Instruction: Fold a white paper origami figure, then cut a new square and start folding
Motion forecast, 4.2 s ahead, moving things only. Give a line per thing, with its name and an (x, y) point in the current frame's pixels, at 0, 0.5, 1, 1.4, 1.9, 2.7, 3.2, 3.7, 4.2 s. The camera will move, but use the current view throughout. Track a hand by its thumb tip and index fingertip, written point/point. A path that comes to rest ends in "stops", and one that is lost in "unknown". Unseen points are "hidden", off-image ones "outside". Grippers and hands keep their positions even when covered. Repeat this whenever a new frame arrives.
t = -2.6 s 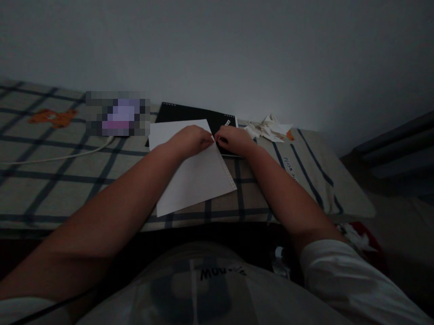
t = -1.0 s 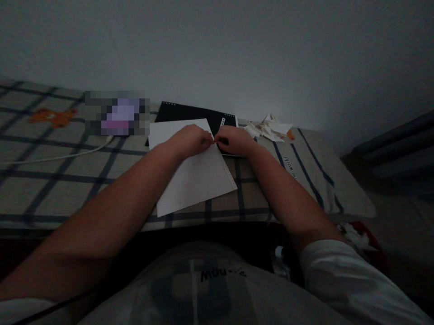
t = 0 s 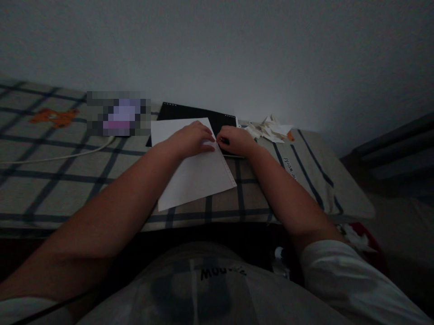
white paper sheet with perforated edge: (191, 158) (188, 153) stops
left hand: (213, 148)/(213, 143) (209, 145)/(215, 145) (207, 145)/(215, 141) (207, 145)/(214, 141) (206, 145)/(212, 142) (207, 145)/(213, 143) (206, 143)/(212, 141) stops

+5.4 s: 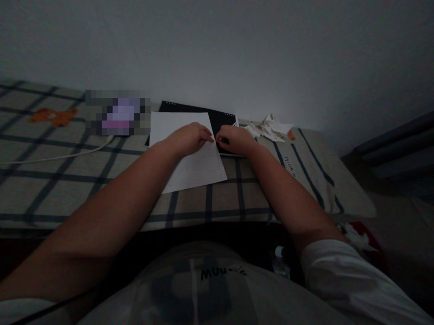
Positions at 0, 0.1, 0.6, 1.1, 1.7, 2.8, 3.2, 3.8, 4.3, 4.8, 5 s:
left hand: (206, 139)/(214, 142) (206, 139)/(214, 142) (207, 141)/(213, 144) (211, 146)/(213, 144) (213, 148)/(214, 142) (211, 146)/(214, 144) stops

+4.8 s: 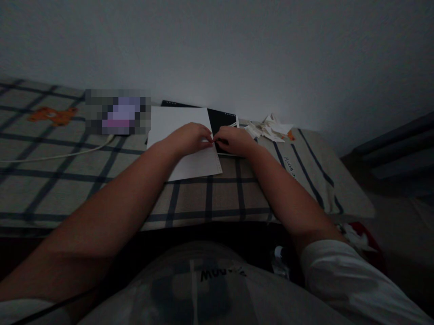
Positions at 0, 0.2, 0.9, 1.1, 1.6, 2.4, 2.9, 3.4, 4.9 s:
left hand: (210, 144)/(213, 143) (209, 144)/(212, 144) (208, 141)/(210, 143) (210, 142)/(212, 144) (210, 142)/(213, 144) (208, 142)/(213, 145) (208, 143)/(213, 146) (208, 142)/(212, 144) (196, 128)/(178, 111)

